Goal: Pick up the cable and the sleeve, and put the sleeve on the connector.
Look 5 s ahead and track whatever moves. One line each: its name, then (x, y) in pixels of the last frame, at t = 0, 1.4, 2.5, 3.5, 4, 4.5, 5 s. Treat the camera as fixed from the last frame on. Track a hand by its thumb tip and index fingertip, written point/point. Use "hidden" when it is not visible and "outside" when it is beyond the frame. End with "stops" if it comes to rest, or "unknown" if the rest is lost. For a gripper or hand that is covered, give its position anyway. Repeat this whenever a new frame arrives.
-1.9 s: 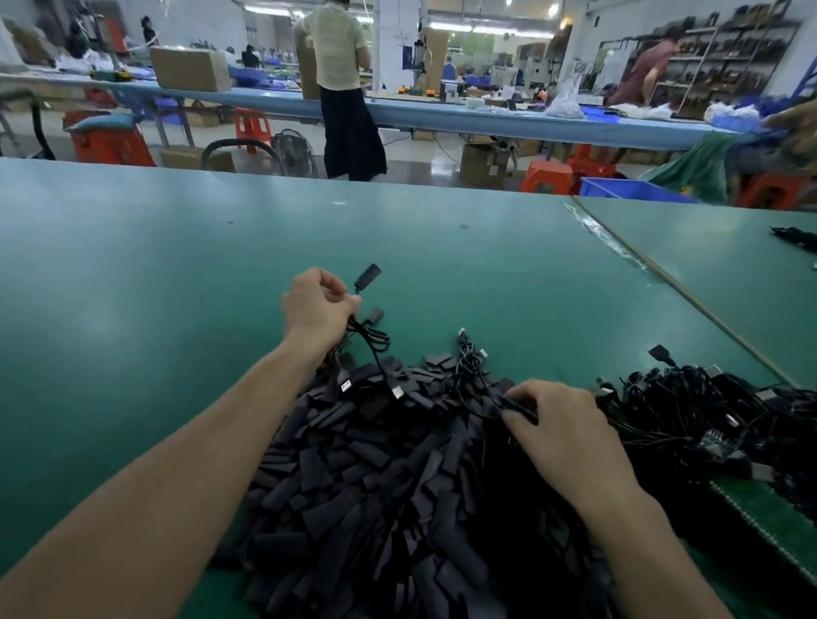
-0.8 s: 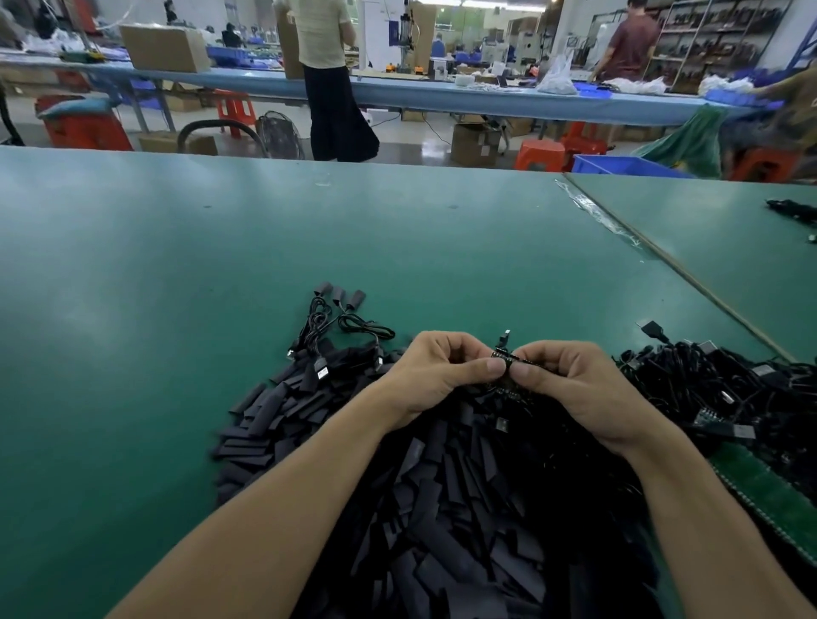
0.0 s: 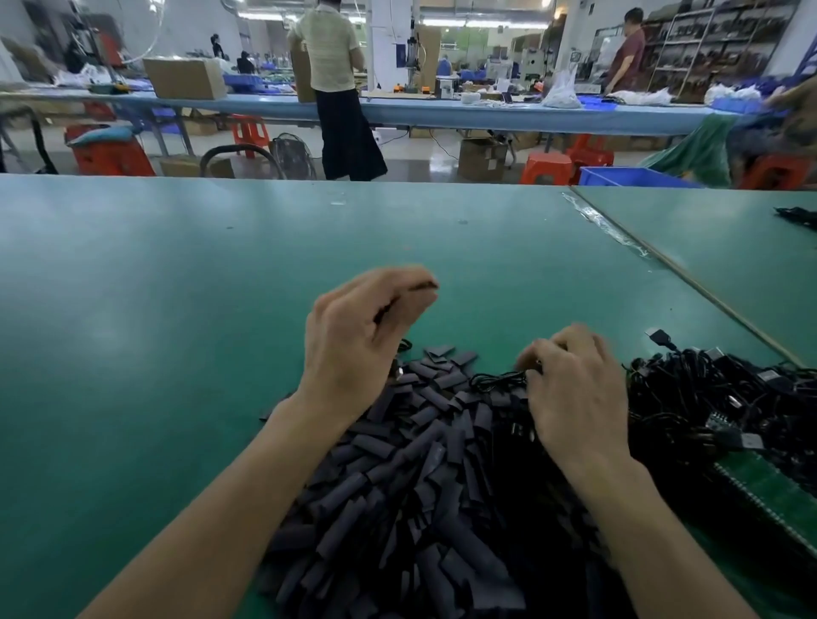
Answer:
bunch of black cables on a circuit board strip: (530, 466) (583, 453) stops
black USB cable with small circuit board: (411, 296) (431, 389) (433, 396) (434, 402) (436, 405) (434, 408) (432, 412)
flat black sleeve: hidden (475, 379) (467, 400) (462, 407) (461, 410) (454, 411) (452, 413)
left hand: (432, 288)/(437, 281) (429, 400)/(430, 386) (429, 404)/(434, 389) (431, 408)/(438, 393) (437, 412)/(427, 406) (431, 409)/(431, 423) (428, 411)/(426, 429)
right hand: (531, 373)/(519, 358) (477, 380)/(466, 362) (453, 401)/(455, 390) (449, 408)/(447, 393) (449, 410)/(443, 397) (444, 414)/(442, 399) (442, 416)/(439, 403)

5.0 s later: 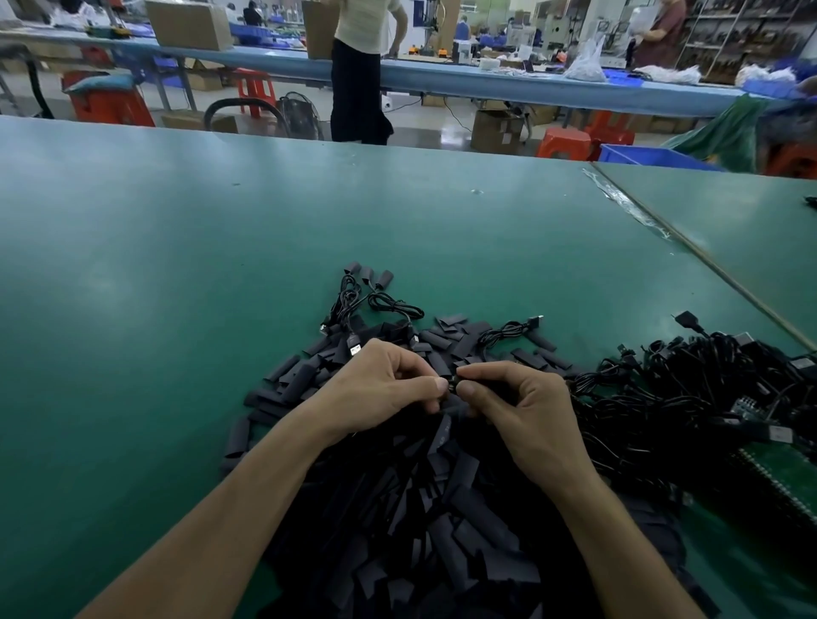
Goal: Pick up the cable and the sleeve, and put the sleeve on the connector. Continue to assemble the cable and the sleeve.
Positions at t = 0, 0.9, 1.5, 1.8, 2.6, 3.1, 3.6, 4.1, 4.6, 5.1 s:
bunch of black cables on a circuit board strip: (613, 431) (613, 431) (613, 431) (613, 431) (558, 446) (575, 441) (572, 451) (580, 450) (549, 455) (623, 430)
black USB cable with small circuit board: (449, 382) (445, 371) (426, 349) (363, 306) stops
flat black sleeve: (472, 383) (466, 360) (471, 335) (387, 247) (342, 262) stops
black USB cable with small circuit board: hidden hidden hidden hidden hidden (541, 355) (538, 365) (521, 339) (411, 263) (429, 369)
left hand: (444, 381)/(440, 398) (446, 370)/(444, 389) (435, 359)/(423, 371) (374, 266)/(375, 292) (481, 321)/(487, 309) (539, 358)/(529, 361) (539, 364)/(529, 364) (533, 321)/(528, 339) (418, 253)/(415, 253) (453, 365)/(448, 348)
right hand: (458, 387)/(457, 373) (468, 370)/(480, 340) (502, 347)/(502, 333) (526, 338)/(518, 324) (533, 365)/(528, 360) (543, 363)/(546, 360) (540, 368)/(539, 369) (547, 356)/(552, 358) (518, 369)/(518, 358) (439, 391)/(462, 380)

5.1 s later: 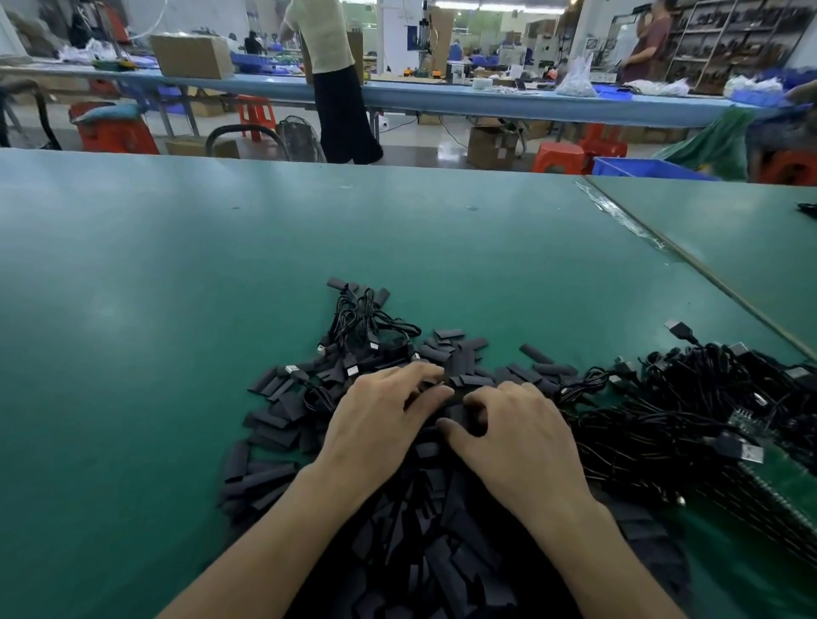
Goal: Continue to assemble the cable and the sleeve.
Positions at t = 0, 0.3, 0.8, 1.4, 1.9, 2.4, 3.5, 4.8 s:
black USB cable with small circuit board: (425, 388) (434, 390) (445, 378) (440, 390) (442, 389) (442, 387) (443, 394) (450, 397)
flat black sleeve: hidden (479, 416) (481, 381) (488, 395) (493, 398) (488, 395) (484, 401) (488, 404)
left hand: (449, 384)/(443, 367) (449, 392)/(441, 372) (442, 373)/(428, 376) (426, 375)/(434, 385) (427, 370)/(431, 387) (427, 368)/(434, 384) (436, 373)/(442, 383) (443, 391)/(444, 424)
right hand: (435, 410)/(459, 398) (448, 413)/(454, 399) (486, 385)/(482, 388) (467, 401)/(468, 382) (466, 399)/(468, 384) (465, 401)/(469, 379) (462, 409)/(462, 383) (464, 405)/(464, 391)

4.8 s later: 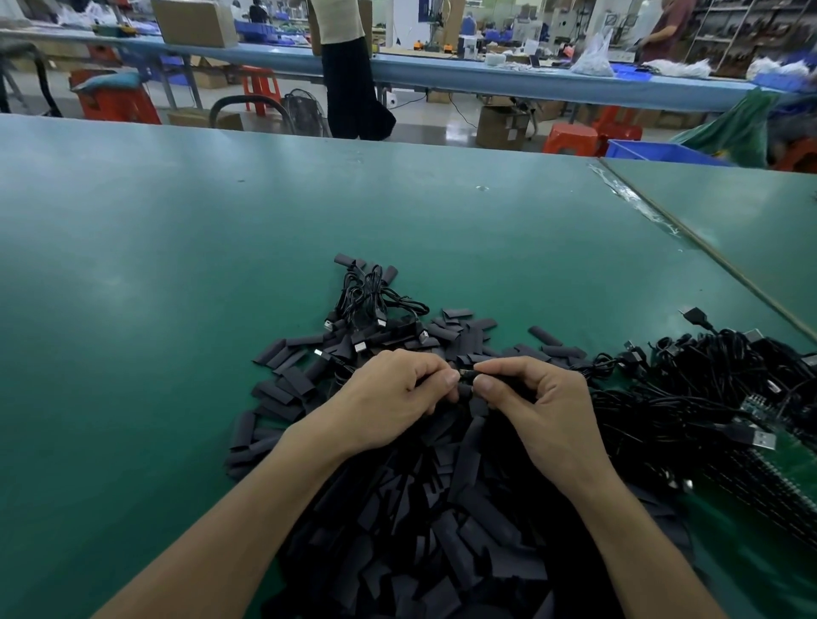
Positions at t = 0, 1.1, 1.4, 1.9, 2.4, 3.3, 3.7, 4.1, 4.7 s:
bunch of black cables on a circuit board strip: (629, 428) (629, 428) (629, 428) (629, 428) (629, 428) (629, 428) (629, 428) (629, 428) (564, 450)
black USB cable with small circuit board: (460, 374) (460, 376) (461, 377) (460, 380) (459, 382) (453, 373) (445, 371) (406, 284) (393, 299)
flat black sleeve: (498, 382) (497, 382) (498, 383) (493, 385) (490, 389) (475, 361) (485, 360) (438, 248) hidden
left hand: (452, 369)/(453, 401) (455, 369)/(440, 408) (455, 370)/(456, 401) (455, 368)/(449, 407) (459, 375)/(453, 411) (454, 368)/(457, 401) (465, 367)/(460, 383) (402, 278)/(391, 314) (377, 275)/(363, 227)
right hand: (474, 382)/(475, 368) (475, 381)/(474, 372) (479, 379)/(474, 369) (470, 389)/(467, 370) (463, 396)/(466, 373) (476, 373)/(489, 341) (498, 359)/(506, 350) (529, 337)/(529, 319) (543, 364)/(538, 355)

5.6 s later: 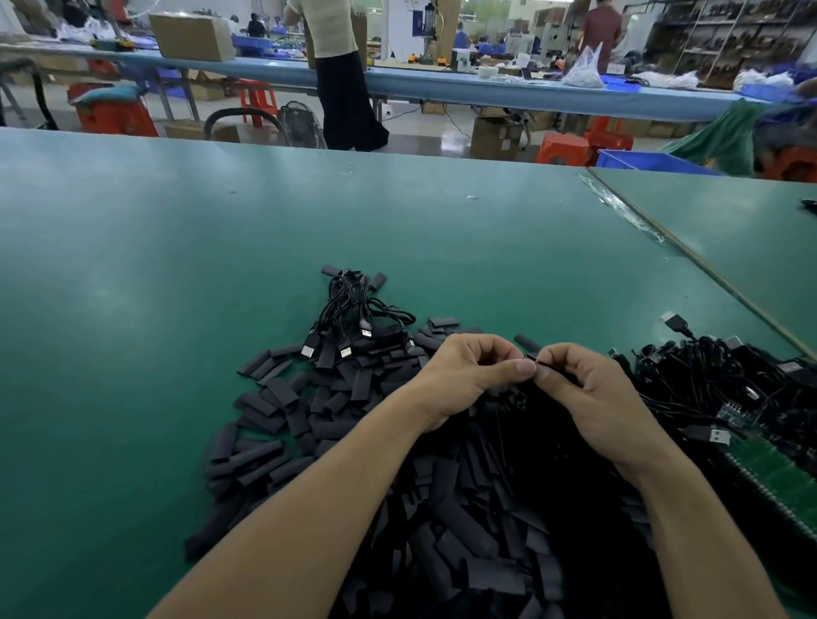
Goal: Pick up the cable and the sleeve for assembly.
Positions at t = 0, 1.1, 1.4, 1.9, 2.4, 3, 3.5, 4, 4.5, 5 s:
bunch of black cables on a circuit board strip: (555, 459) (585, 447) (556, 471) (628, 441) stops
black USB cable with small circuit board: (530, 366) (483, 333) (397, 263) (431, 365) (433, 363) (432, 360) (433, 360) (453, 374) (455, 376) (454, 382)
flat black sleeve: hidden hidden hidden hidden (494, 406) (496, 377) (492, 390) (501, 379) (497, 377) (496, 383)
left hand: (530, 367)/(522, 367) (442, 250)/(448, 253) (427, 230)/(426, 240) (427, 369)/(441, 343) (422, 363)/(440, 344) (428, 367)/(432, 363) (429, 359)/(425, 377) (446, 369)/(443, 382) (442, 366)/(442, 391) (439, 368)/(441, 396)
right hand: (531, 371)/(531, 374) (603, 328)/(613, 338) (540, 365)/(538, 357) (445, 399)/(452, 375) (471, 390)/(475, 391) (508, 359)/(495, 338) (470, 395)/(466, 372) (476, 379)/(484, 362) (471, 383)/(482, 359) (471, 392)/(478, 371)

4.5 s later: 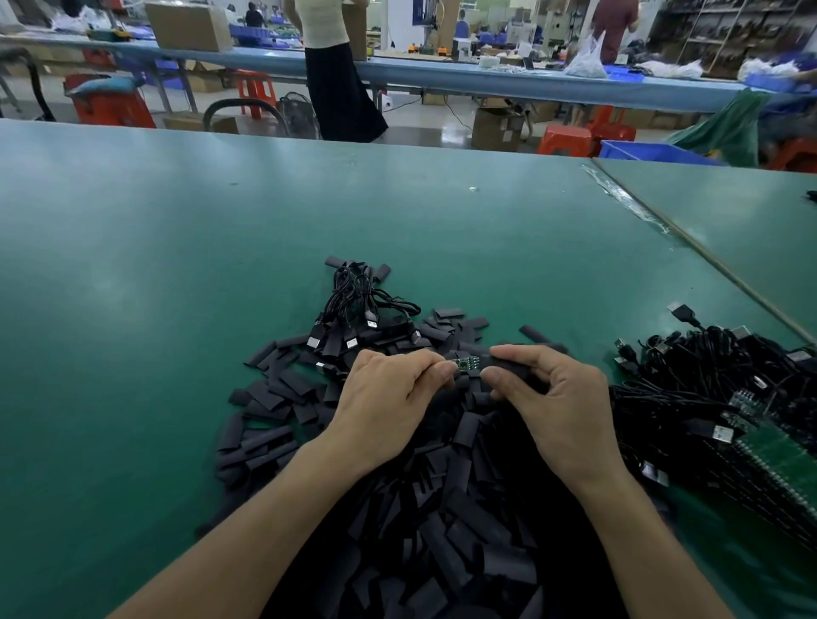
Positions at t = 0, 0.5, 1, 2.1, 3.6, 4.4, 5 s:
black USB cable with small circuit board: (463, 365) (462, 371) (461, 371) (460, 381) (459, 385) (459, 385) (452, 377)
flat black sleeve: (506, 366) (504, 372) (504, 375) (499, 385) (493, 387) (490, 384) (472, 362)
left hand: (451, 355)/(449, 380) (446, 358)/(448, 386) (444, 358)/(440, 396) (449, 366)/(442, 401) (453, 374)/(452, 388) (456, 378)/(458, 401) (457, 374)/(454, 401)
right hand: (479, 373)/(490, 348) (479, 381)/(486, 360) (479, 386)/(483, 357) (474, 394)/(475, 367) (470, 394)/(465, 367) (464, 388)/(467, 360) (471, 377)/(483, 345)

